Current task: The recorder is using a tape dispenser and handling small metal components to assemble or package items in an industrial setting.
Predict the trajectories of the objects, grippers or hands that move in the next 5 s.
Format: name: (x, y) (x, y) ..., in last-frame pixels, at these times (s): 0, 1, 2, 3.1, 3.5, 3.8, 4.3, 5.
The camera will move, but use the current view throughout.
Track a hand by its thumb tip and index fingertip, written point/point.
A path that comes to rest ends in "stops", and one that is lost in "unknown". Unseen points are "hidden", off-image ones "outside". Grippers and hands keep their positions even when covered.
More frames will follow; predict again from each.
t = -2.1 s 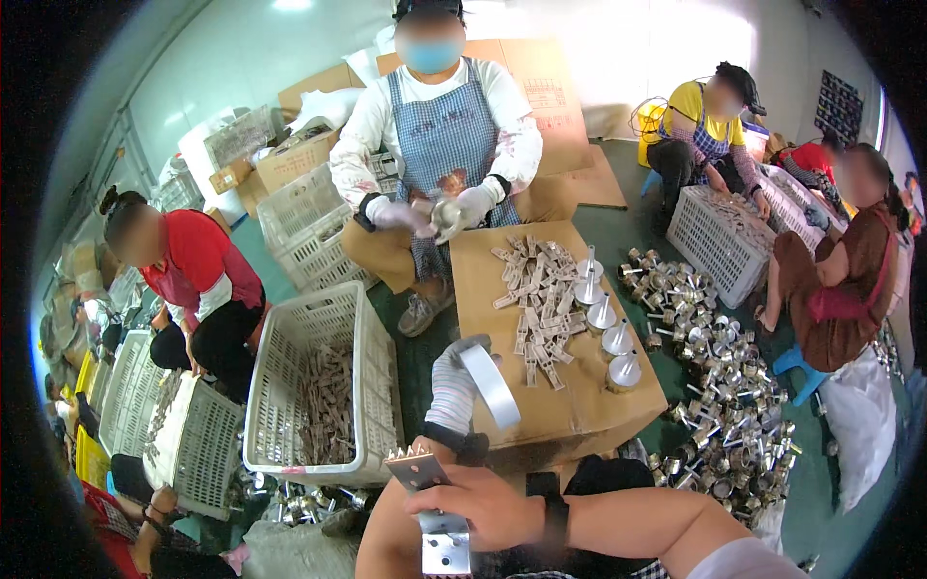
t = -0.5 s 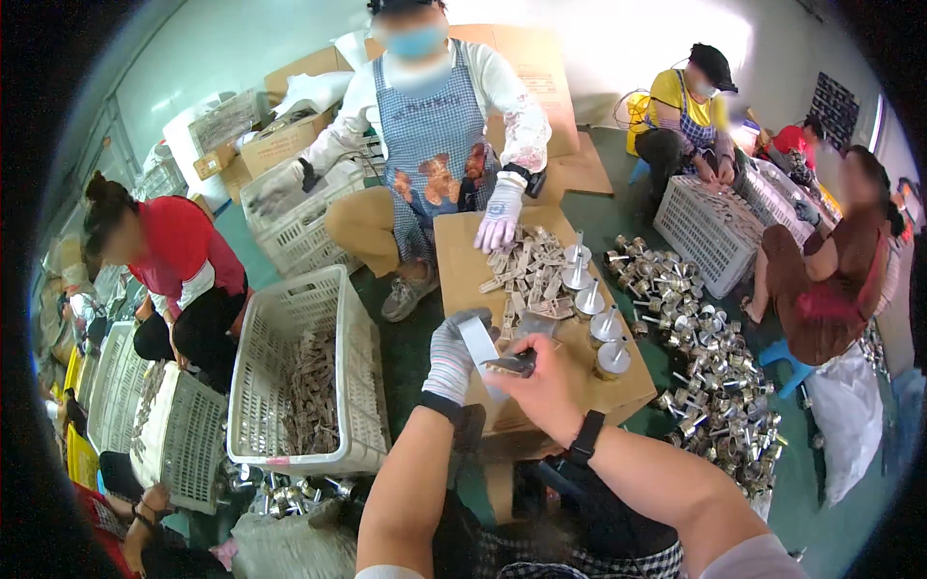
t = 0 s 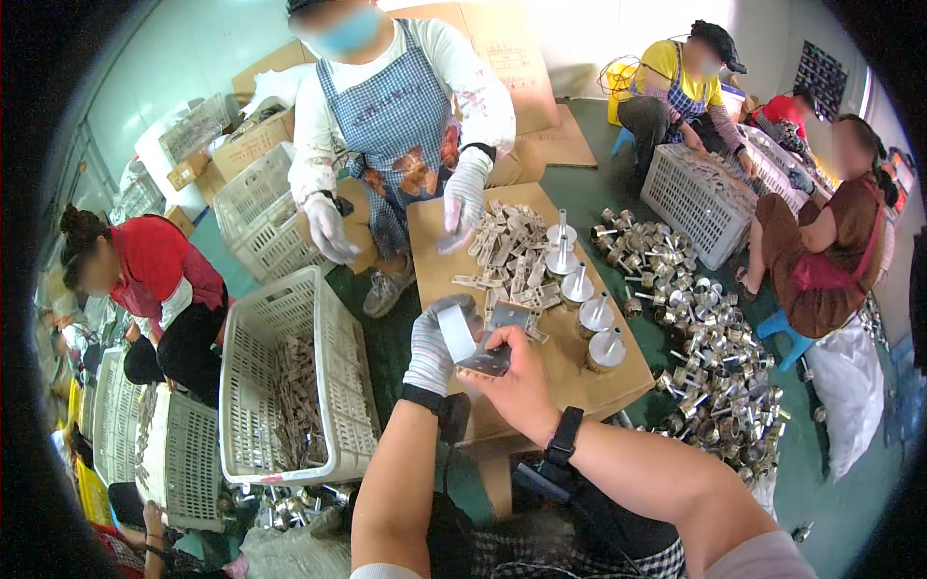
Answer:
white tape roll: (458, 334) (439, 363) (481, 461) (509, 458) (492, 473) (485, 505) stops
serrated metal tape cutter: (495, 346) (479, 368) (508, 484) (540, 466) (499, 449) (460, 475) (462, 463) (463, 463)
left hand: (448, 306)/(463, 306) (457, 336)/(467, 326) (469, 423)/(487, 414) (488, 420)/(499, 418) (488, 445)/(497, 435) (488, 467)/(487, 456) (485, 467)/(486, 455) (485, 459)/(488, 445)
right hand: (465, 377)/(494, 353) (449, 411)/(478, 381) (481, 511)/(512, 494) (523, 497)/(547, 473) (504, 471)/(500, 448) (477, 506)/(460, 485) (481, 498)/(465, 478) (489, 494)/(467, 478)

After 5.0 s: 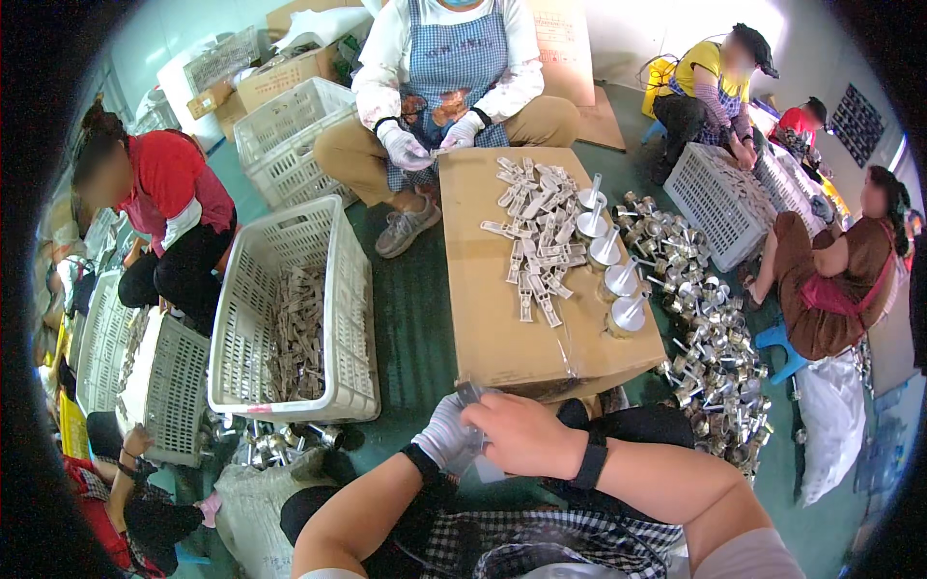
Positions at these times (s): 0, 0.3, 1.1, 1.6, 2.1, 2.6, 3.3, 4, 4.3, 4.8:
white tape roll: (484, 460) (484, 460) (484, 460) (485, 459) (491, 452) (490, 458) (523, 407) (527, 397) stops
serrated metal tape cutter: (471, 410) (471, 410) (470, 411) (470, 411) (478, 422) (477, 414) (523, 425) (523, 413) (528, 408) (533, 410)
left hand: (485, 413)/(491, 399) (484, 412)/(491, 398) (480, 408)/(491, 399) (490, 418)/(496, 405) (497, 410)/(504, 398) (501, 427)/(505, 404) (525, 386)/(530, 369) (535, 377)/(537, 364) stops
right hand: (493, 446)/(473, 426) (493, 445)/(473, 427) (493, 446)/(474, 428) (492, 446)/(472, 424) (498, 449)/(482, 429) (499, 451)/(480, 426) (526, 430)/(517, 405) (512, 416)/(507, 395) (492, 405)/(490, 386) (501, 419)/(502, 394)

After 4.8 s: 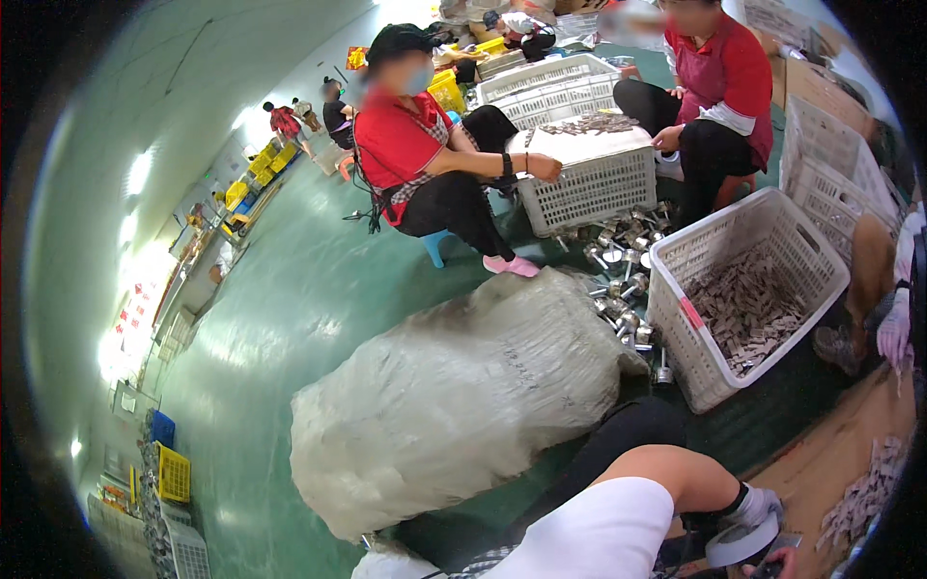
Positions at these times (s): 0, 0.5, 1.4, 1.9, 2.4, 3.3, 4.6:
white tape roll: (742, 541) (724, 527) (706, 520) stops
serrated metal tape cutter: (773, 559) (783, 538) (764, 523) (764, 525) (761, 526) (746, 538) (747, 541)
left hand: (766, 530)/(771, 530) (742, 526)/(754, 519) (738, 508)/(743, 513) (741, 511)/(749, 512) stops
right hand: (763, 537)/(784, 528) (766, 541)/(786, 536) (741, 539)/(760, 528) (738, 544)/(758, 528) stops

